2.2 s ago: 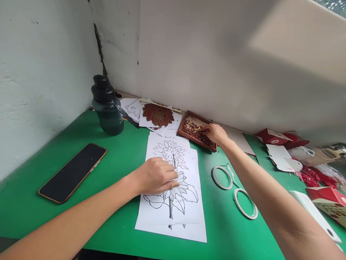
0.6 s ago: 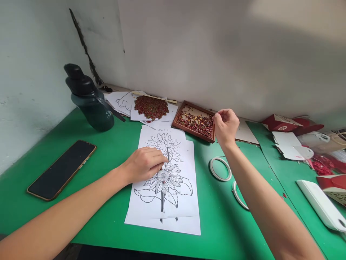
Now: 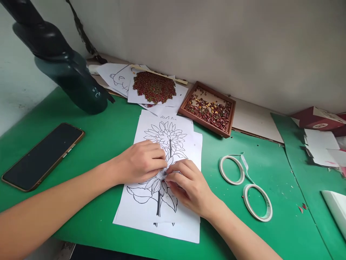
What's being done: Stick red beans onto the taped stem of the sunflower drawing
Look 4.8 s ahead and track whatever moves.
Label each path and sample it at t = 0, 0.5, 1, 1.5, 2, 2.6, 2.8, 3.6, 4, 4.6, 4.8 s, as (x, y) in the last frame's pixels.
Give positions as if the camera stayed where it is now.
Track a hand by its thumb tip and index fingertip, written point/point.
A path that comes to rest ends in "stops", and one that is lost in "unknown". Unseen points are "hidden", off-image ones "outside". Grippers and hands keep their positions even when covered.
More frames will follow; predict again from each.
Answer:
left hand: (162, 163)/(163, 167) (162, 163)/(165, 167) (162, 162)/(163, 165) (162, 163)/(163, 166) (162, 163)/(163, 165) (161, 163)/(162, 165) (161, 163)/(162, 165) (159, 161)/(163, 166) (155, 170)/(159, 176) (155, 174)/(158, 180) (156, 175)/(158, 181)
right hand: (171, 179)/(166, 180) (170, 181)/(165, 182) (166, 181)/(163, 182) (164, 181)/(162, 181) (168, 185)/(162, 187) (167, 185)/(160, 186) (167, 185)/(160, 185) (205, 127)/(199, 127) (221, 110)/(219, 107) stops

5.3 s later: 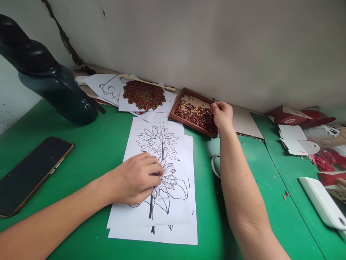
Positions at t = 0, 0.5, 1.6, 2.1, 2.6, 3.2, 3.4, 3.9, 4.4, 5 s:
red bean: hidden hidden hidden (217, 111) (195, 138) (170, 171) (168, 171) (164, 172) (165, 172) (157, 185)
left hand: (150, 182)/(154, 186) (151, 181)/(154, 186) (151, 183)/(155, 187) (144, 162)/(153, 167) (144, 158)/(155, 158) (166, 175)/(172, 171) (165, 175)/(168, 174) (162, 173)/(164, 174) (155, 169)/(157, 172) (145, 157)/(145, 159)
right hand: (213, 105)/(210, 107) (203, 113)/(204, 112) (202, 114)/(199, 112) (218, 109)/(212, 114) (174, 168)/(176, 178) (173, 171)/(171, 177) (170, 173)/(167, 178) (167, 174)/(164, 176) (167, 171)/(166, 174) (165, 183)/(156, 186)

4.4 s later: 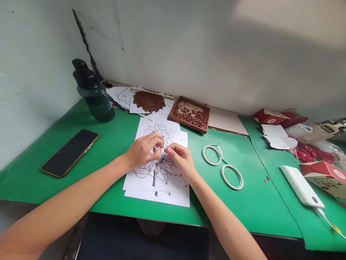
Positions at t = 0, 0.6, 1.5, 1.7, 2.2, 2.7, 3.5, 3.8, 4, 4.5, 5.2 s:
red bean: (164, 150) (159, 162) (157, 163) stops
left hand: (158, 148)/(159, 149) (151, 141)/(150, 142) (156, 144)/(154, 142) (156, 145)/(155, 143) (157, 146)/(156, 144) (156, 146)/(155, 145) (157, 148)/(156, 147) stops
right hand: (166, 148)/(165, 153) (165, 161)/(158, 162) (161, 164)/(157, 167) (161, 164)/(156, 166) (164, 163)/(156, 165) (165, 164)/(156, 166) stops

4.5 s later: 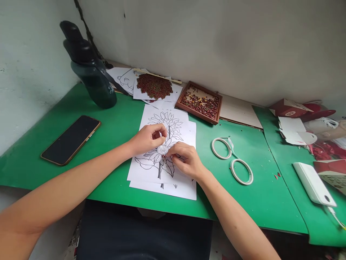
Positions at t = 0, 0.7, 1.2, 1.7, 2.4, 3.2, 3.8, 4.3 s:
left hand: (165, 140)/(164, 139) (164, 140)/(164, 139) (165, 140)/(165, 139) (165, 140)/(165, 139) (165, 140)/(165, 139) (165, 141)/(165, 140) (165, 141)/(166, 141) (167, 147)/(169, 142)
right hand: (175, 155)/(166, 158) (173, 156)/(164, 160) (174, 156)/(164, 160) (172, 156)/(163, 159) (179, 154)/(177, 157) (184, 155)/(184, 156) (182, 154)/(178, 154) (173, 148)/(169, 147)

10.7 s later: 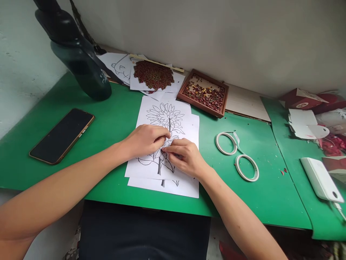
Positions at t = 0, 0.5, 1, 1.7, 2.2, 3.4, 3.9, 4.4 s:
left hand: (162, 137)/(169, 140) (162, 136)/(169, 139) (162, 137)/(169, 139) (162, 137)/(169, 139) (162, 137)/(169, 140) (162, 137)/(168, 141) (162, 137)/(168, 141) (168, 148)/(170, 145)
right hand: (170, 152)/(161, 152) (174, 151)/(164, 153) (172, 151)/(163, 153) (172, 150)/(163, 153) (172, 152)/(164, 155) (171, 153)/(163, 155) (171, 153)/(163, 155) (207, 127)/(200, 123)

